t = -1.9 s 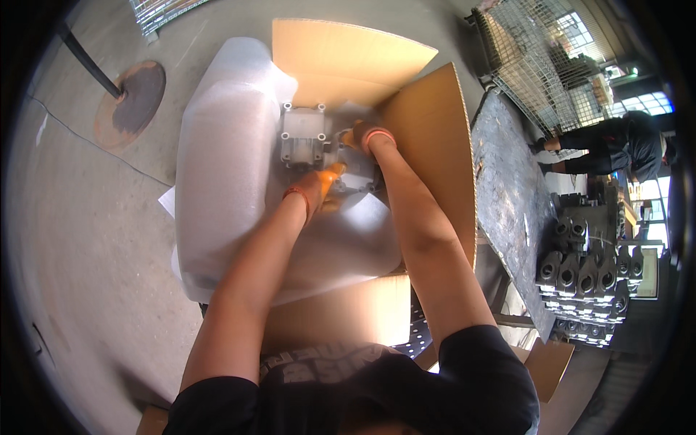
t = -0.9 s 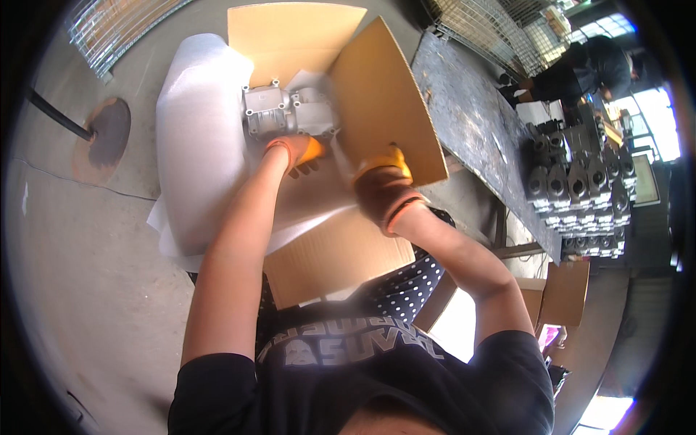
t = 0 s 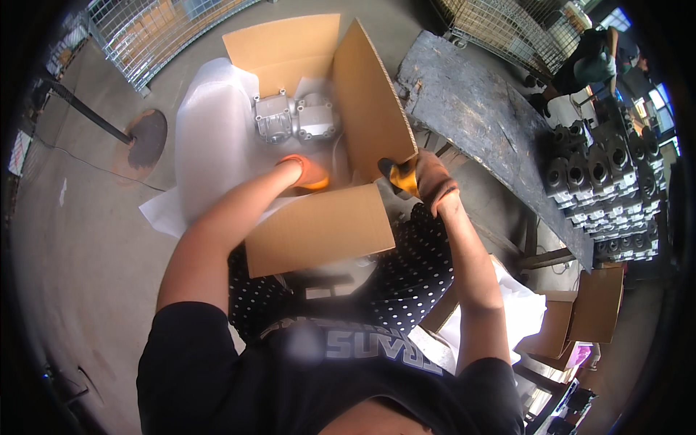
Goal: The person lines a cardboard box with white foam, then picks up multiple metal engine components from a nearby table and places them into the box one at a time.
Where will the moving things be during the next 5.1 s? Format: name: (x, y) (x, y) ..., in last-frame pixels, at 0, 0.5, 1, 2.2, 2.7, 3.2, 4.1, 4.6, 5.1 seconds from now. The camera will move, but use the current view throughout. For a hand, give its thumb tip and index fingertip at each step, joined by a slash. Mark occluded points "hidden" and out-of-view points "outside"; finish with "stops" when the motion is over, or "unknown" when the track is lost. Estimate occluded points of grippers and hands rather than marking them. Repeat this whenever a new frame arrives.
left hand: (307, 185)/(303, 181) (300, 183)/(300, 179) (334, 182)/(335, 181) (307, 202)/(298, 199) (301, 206)/(296, 194) (300, 204)/(291, 200) (295, 197)/(287, 198) (293, 198)/(284, 198) (288, 155)/(280, 148)
right hand: (388, 171)/(395, 168) (393, 183)/(396, 179) (391, 183)/(391, 179) (405, 177)/(401, 172) (389, 174)/(389, 174) (385, 183)/(387, 184) (397, 191)/(392, 187) (486, 153)/(485, 141) (532, 142)/(539, 145)

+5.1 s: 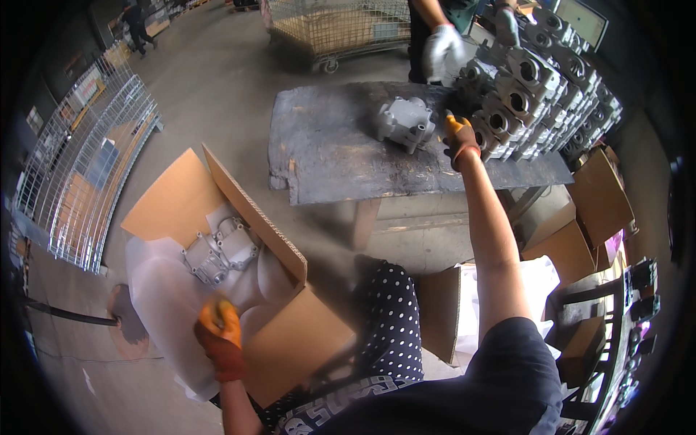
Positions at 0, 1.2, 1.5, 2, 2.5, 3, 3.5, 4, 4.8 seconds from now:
silver cast metal engine housing: (406, 123) (393, 97) (299, 81) (173, 220) (233, 284) (252, 283) (185, 260) (168, 323) (163, 286)
left hand: (226, 304)/(218, 299) (397, 47)/(376, 66) (319, 7)/(287, 31) (139, 208)/(161, 209) (215, 287)/(222, 299) (235, 292)/(243, 304) (185, 291)/(179, 281) (157, 311)/(160, 275) (201, 287)/(197, 284)
right hand: (442, 123)/(452, 120) (411, 132)/(399, 114) (334, 126)/(311, 117) (199, 172)/(201, 178) (257, 263)/(254, 257) (284, 258)/(276, 251) (230, 219)/(223, 204) (152, 260)/(137, 252) (178, 244)/(166, 246)

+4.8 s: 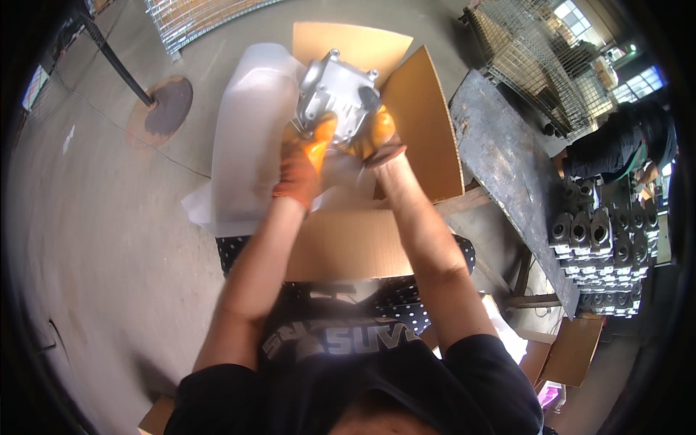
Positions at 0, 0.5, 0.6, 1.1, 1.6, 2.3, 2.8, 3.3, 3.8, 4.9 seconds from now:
silver cast metal engine housing: (337, 100) (320, 158) (319, 166) (320, 173) (323, 176) (317, 170) stops
left hand: (327, 133)/(320, 128) (316, 243)/(318, 202) (317, 240)/(320, 202) (318, 242)/(327, 205) (318, 241)/(327, 205) (322, 229)/(322, 191) (348, 189)/(356, 188) (355, 186)/(357, 184) (390, 183)/(386, 179) (370, 203)/(373, 189)
right hand: (369, 86)/(341, 76) (333, 148)/(331, 138) (332, 154)/(326, 149) (329, 177)/(321, 182) (338, 182)/(333, 187) (377, 165)/(376, 154) (512, 184)/(516, 169) (459, 174)/(462, 167) (455, 175)/(455, 166) (433, 203)/(431, 199)

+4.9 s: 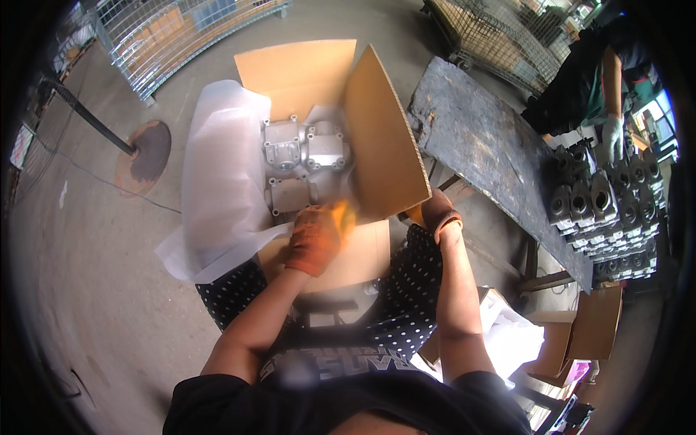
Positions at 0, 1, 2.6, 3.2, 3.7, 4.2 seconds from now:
left hand: (344, 219)/(344, 204) (344, 213)/(341, 205) (361, 208)/(348, 202) (345, 215)/(337, 209) stops
right hand: (414, 206)/(412, 203) (400, 207)/(401, 208) (412, 210)/(413, 209) (399, 202)/(402, 204) stops

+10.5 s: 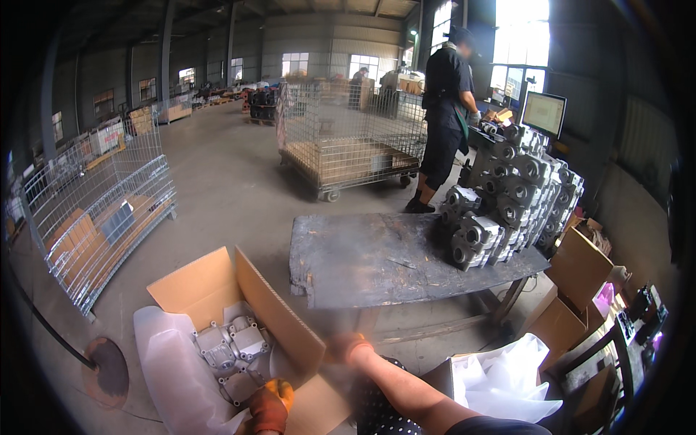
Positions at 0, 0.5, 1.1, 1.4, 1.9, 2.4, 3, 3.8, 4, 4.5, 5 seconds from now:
silver cast metal engine housing: hidden hidden hidden hidden hidden (477, 124) (477, 124) (388, 249) (390, 251) (389, 207) (285, 168)
left hand: (285, 385)/(279, 385) (285, 385)/(279, 386) (285, 385)/(279, 385) (284, 385)/(278, 385) (282, 385)/(277, 385) (279, 385)/(275, 386) (252, 357)/(248, 347) (373, 229)/(369, 234) (372, 232)/(377, 240) (378, 202)/(387, 182) (242, 146)/(261, 123)
right hand: (328, 354)/(334, 353) (328, 353)/(333, 353) (331, 352)/(335, 353) (332, 352)/(334, 352) (328, 356)/(334, 355) (328, 346)/(331, 343) (397, 319)/(392, 318) (418, 264)/(413, 256) (413, 263)/(412, 255) (417, 223)/(404, 220) (321, 179)/(302, 205)

